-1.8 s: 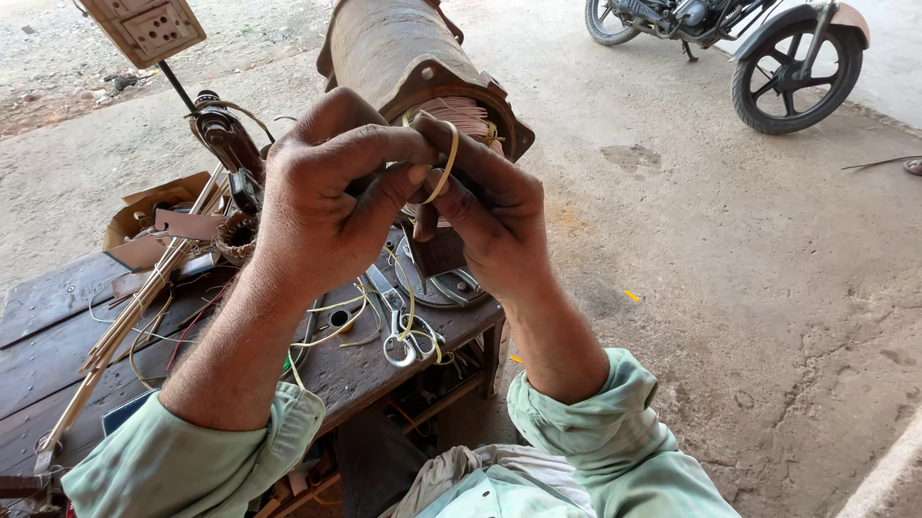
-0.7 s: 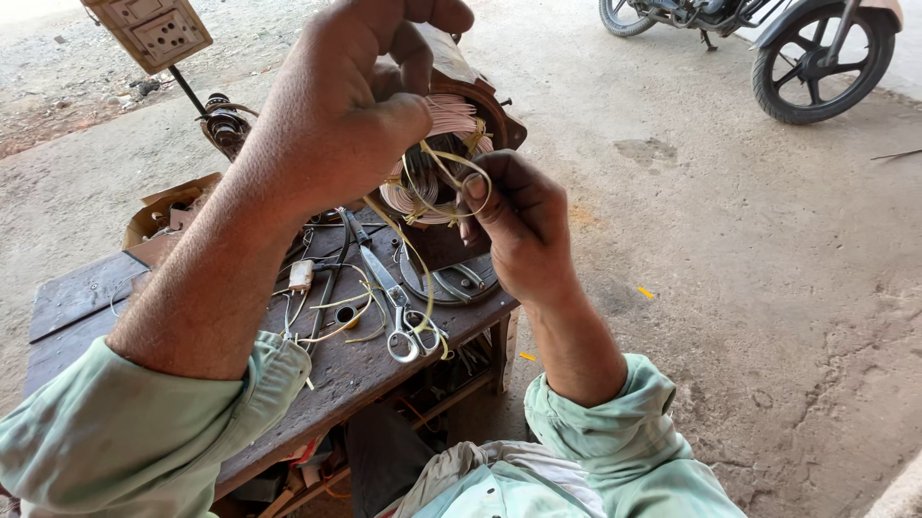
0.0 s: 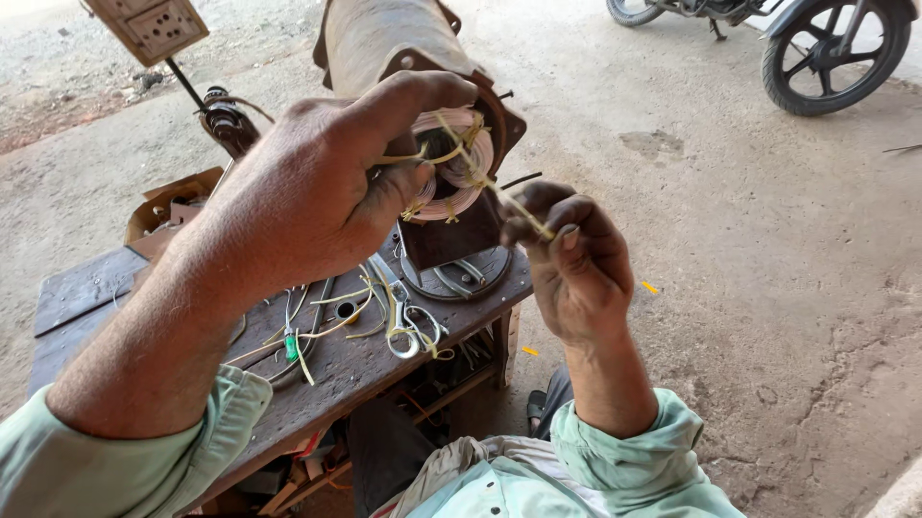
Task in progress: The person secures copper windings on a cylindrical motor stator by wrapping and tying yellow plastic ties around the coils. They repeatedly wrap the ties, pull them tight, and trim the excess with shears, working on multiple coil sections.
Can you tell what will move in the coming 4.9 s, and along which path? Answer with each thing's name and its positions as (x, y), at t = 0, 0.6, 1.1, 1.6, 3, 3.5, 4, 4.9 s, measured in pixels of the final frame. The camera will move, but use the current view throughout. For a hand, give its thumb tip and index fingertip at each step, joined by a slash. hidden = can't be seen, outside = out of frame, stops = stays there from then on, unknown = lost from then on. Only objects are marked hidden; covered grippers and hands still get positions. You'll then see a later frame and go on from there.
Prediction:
yellow plastic tie: (473, 165) (438, 150) (412, 241) (432, 138) (451, 217) (420, 123) (427, 114) (427, 102)
left hand: (425, 165)/(469, 88) (391, 134)/(349, 114) (457, 143)/(454, 167) (468, 2)/(456, 26) (522, 91)/(523, 83) outside/(456, 15) outside/(390, 19) (335, 40)/(328, 36)
right hand: (570, 229)/(547, 222) (545, 237)/(520, 240) (438, 200)/(458, 193) (448, 187)/(469, 213) (456, 186)/(468, 210) (507, 180)/(476, 210) (522, 241)/(502, 268) (555, 209)/(530, 226)

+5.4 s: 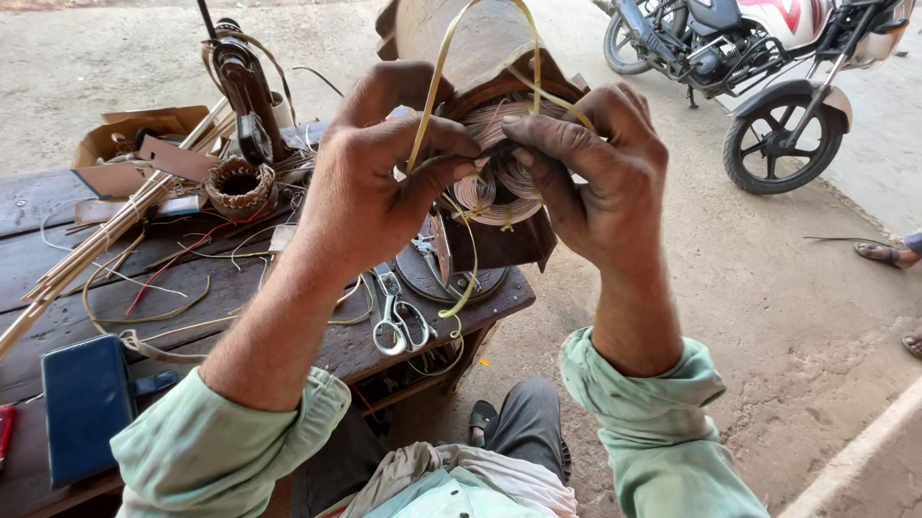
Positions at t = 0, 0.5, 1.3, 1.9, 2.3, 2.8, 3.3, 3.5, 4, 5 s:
yellow plastic tie: (530, 32) (520, 5) (521, 3) (541, 65) (518, 87) (506, 45) (507, 34) (509, 34) (511, 29) (539, 26)
left hand: (462, 166)/(464, 144) (470, 165)/(456, 135) (473, 165)/(471, 131) (488, 171)/(481, 131) (453, 175)/(443, 146) (458, 140)/(454, 112) (471, 163)/(457, 139) (474, 168)/(462, 147) (484, 171)/(481, 157) (467, 155)/(460, 80)
right hand: (517, 150)/(522, 129) (504, 180)/(505, 167) (513, 152)/(530, 98) (503, 182)/(509, 114) (514, 195)/(515, 120) (493, 184)/(510, 118) (504, 178)/(513, 105) (503, 170)/(511, 100) (503, 176)/(511, 108) (474, 171)/(502, 108)

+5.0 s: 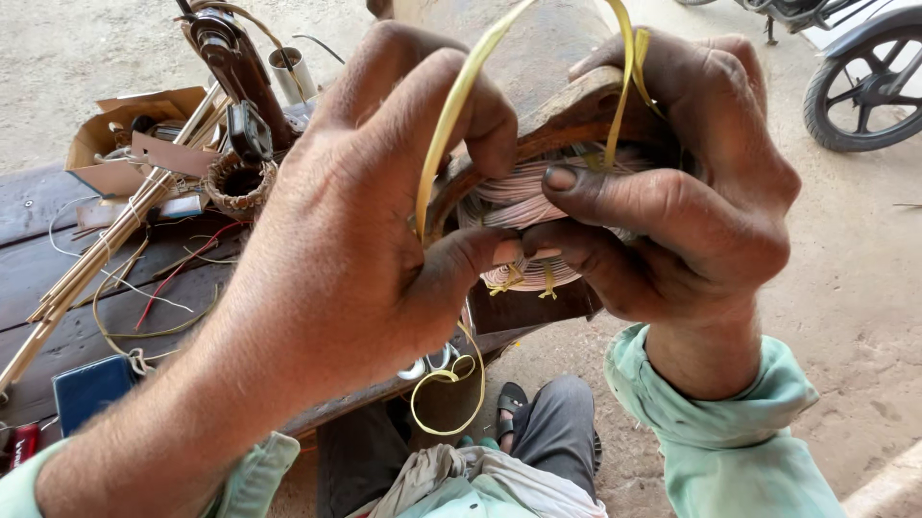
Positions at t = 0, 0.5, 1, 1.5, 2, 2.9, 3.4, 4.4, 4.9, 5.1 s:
yellow plastic tie: (622, 36) outside outside outside (509, 47) (500, 72) (504, 107) (513, 126) (526, 156) (531, 167)
left hand: (495, 231)/(484, 136) (458, 233)/(493, 126) (452, 234)/(506, 132) (466, 241)/(506, 131) (396, 252)/(370, 77) (451, 218)/(401, 63) (436, 233)/(349, 112) (370, 272)/(383, 249) (450, 370)/(489, 343) unknown
right hand: (504, 253)/(549, 167) (487, 207)/(584, 146) (516, 201)/(543, 140) (508, 220)/(583, 120) (602, 319)/(676, 261) (557, 214)/(604, 197) (579, 268)/(616, 243) (525, 410)/(540, 407) (447, 375)/(382, 374) (472, 351)/(453, 321)

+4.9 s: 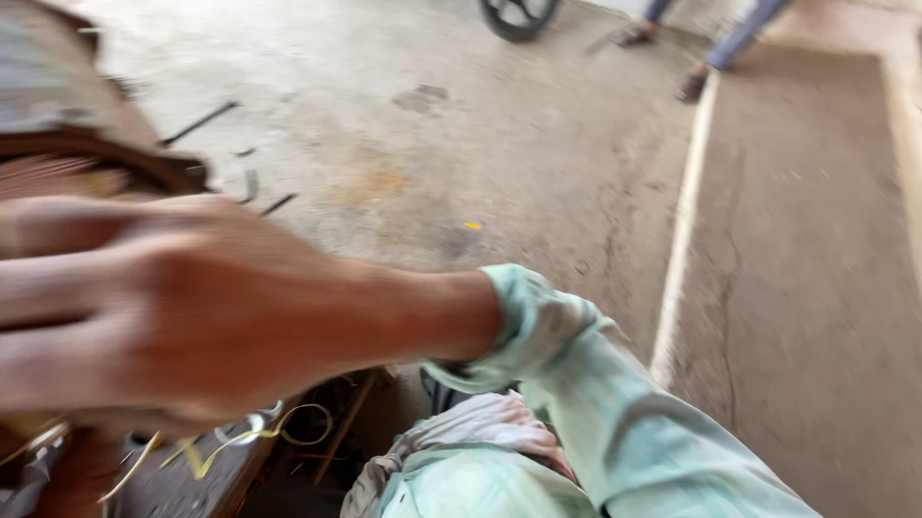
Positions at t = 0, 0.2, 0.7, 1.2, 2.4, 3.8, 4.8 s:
yellow plastic tie: outside outside (6, 292) outside outside (182, 247) (182, 247)
large metal shears: (245, 426) (245, 426) (245, 426) (245, 426) (245, 426) (245, 426) (285, 366)
right hand: (9, 384)/outside (25, 350)/outside (96, 284)/(28, 221) (133, 369)/(130, 358) outside (384, 270)/(386, 269) (330, 388)/(320, 364)

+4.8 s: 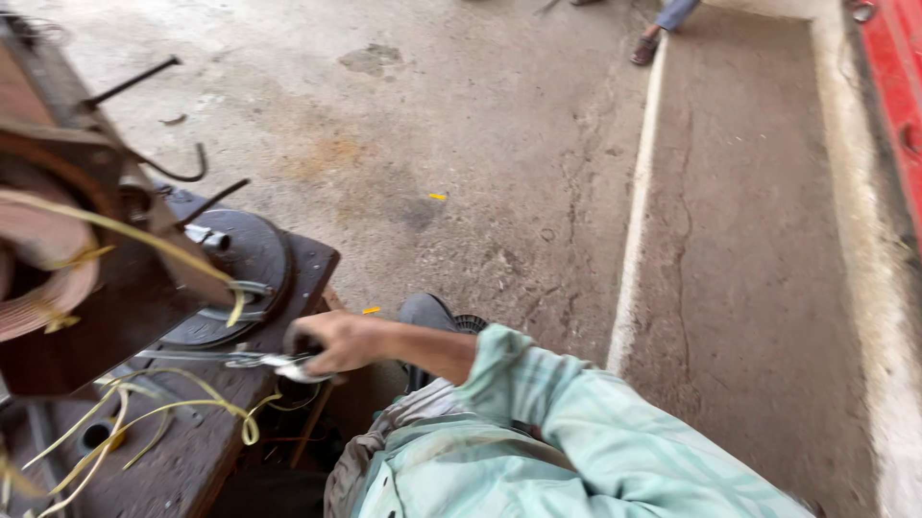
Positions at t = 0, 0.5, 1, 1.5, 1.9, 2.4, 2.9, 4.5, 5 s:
yellow plastic tie: (108, 223) (108, 223) (108, 223) (6, 228) outside outside outside outside outside
large metal shears: (252, 360) (337, 375) (441, 254) (419, 247) (303, 133) (102, 58) (126, 68) (156, 375) (156, 381)
left hand: (104, 348)/(72, 336) outside outside outside outside outside outside outside unknown
right hand: (303, 378)/(289, 354) (391, 385)/(404, 376) (490, 306)/(432, 291) (422, 276)/(422, 247) (354, 196)/(390, 120) (245, 102)/(269, 2) (255, 103)/(283, 36) (222, 390)/(203, 351) (242, 397)/(209, 362)

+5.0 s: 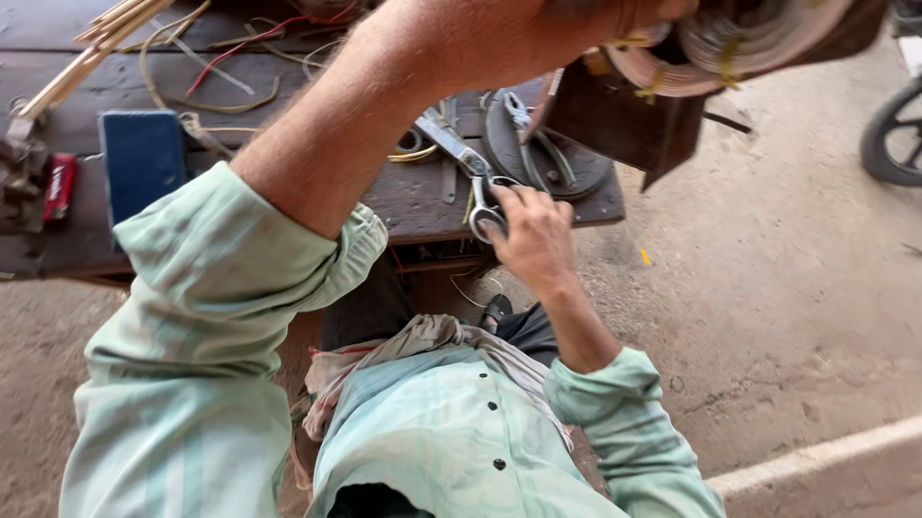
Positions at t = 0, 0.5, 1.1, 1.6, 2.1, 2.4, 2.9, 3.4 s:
large metal shears: (473, 163) (498, 185) (490, 171) (468, 159) stops
right hand: (480, 228)/(496, 188) (506, 241)/(526, 212) (490, 222)/(511, 193) (526, 263)/(535, 254) (532, 313)/(541, 306) (576, 284)/(581, 277) (682, 128)/(855, 68) (720, 26)/outside

